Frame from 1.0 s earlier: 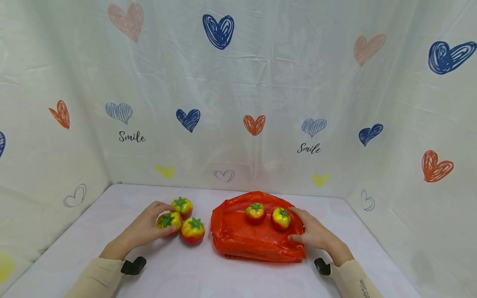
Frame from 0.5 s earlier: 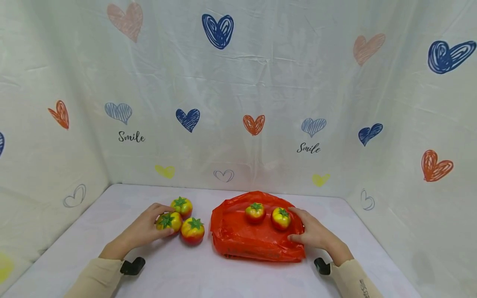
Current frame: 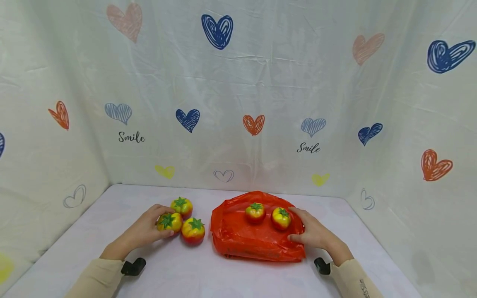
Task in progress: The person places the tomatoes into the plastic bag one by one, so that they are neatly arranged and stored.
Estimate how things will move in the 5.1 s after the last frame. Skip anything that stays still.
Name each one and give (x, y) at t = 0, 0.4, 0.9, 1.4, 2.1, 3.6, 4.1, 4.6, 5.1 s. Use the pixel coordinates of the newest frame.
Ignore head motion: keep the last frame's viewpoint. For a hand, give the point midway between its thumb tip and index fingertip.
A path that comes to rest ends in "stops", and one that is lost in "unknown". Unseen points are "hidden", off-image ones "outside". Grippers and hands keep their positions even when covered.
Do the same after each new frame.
yellow-red tomato with green top: (171, 223) (172, 223) (169, 222) (169, 220) (172, 218) (189, 212) (208, 210) (223, 209) (233, 209)
left hand: (170, 225) (170, 225) (169, 224) (168, 222) (171, 221) (190, 215) (208, 214) (224, 213) (235, 213)

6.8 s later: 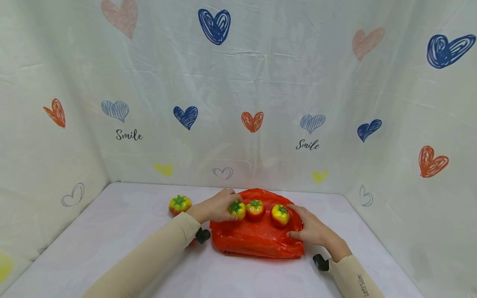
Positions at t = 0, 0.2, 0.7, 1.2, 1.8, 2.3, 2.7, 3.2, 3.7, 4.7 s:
left hand: (238, 214) (238, 214) (237, 214) (236, 214) (237, 214) (233, 210) (224, 211) (209, 216) (199, 225) (190, 231)

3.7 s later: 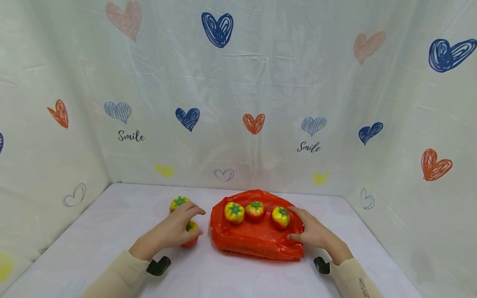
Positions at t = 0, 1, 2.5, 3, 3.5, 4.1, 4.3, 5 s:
yellow-red tomato with green top: (188, 234) (188, 233) (188, 234) (188, 234) (190, 228) (197, 214) (202, 212) (228, 213)
left hand: (200, 226) (191, 232) (189, 235) (189, 235) (191, 230) (199, 218) (204, 216) (230, 216)

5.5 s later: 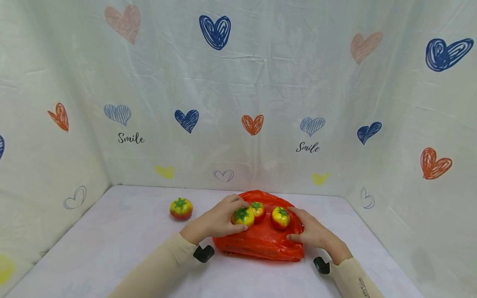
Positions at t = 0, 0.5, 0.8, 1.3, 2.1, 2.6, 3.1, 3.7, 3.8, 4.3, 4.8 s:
yellow-red tomato with green top: (244, 217) (254, 219) (260, 222) (266, 225) (270, 229) stops
left hand: (247, 221) (258, 223) (264, 227) (271, 228) (276, 233) (276, 232) (275, 232) (270, 231) (269, 231) (259, 231) (248, 229)

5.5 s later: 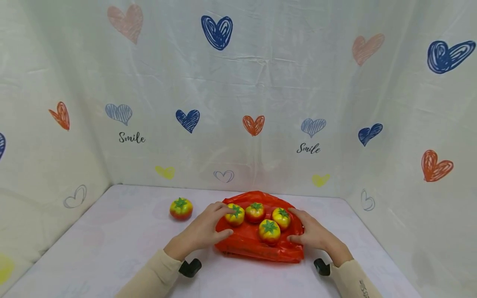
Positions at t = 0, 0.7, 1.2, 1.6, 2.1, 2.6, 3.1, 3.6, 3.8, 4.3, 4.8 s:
left hand: (231, 225) (210, 223) (198, 216) (187, 210) (183, 209) (184, 210) (182, 210) (181, 210) (180, 210) (181, 211) (185, 213)

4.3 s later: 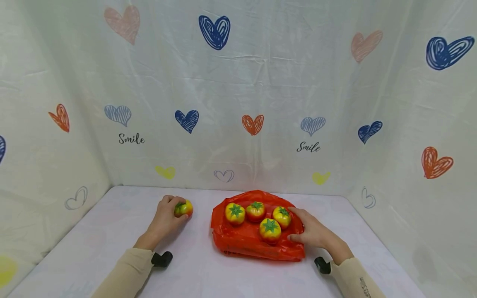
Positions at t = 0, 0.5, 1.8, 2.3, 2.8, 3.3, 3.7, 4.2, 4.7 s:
yellow-red tomato with green top: (183, 209) (187, 211) (197, 210) (202, 209) (207, 209) (216, 210) (228, 213) (238, 216) (243, 218)
left hand: (182, 211) (186, 213) (197, 216) (202, 215) (207, 215) (216, 217) (229, 220) (239, 224) (244, 225)

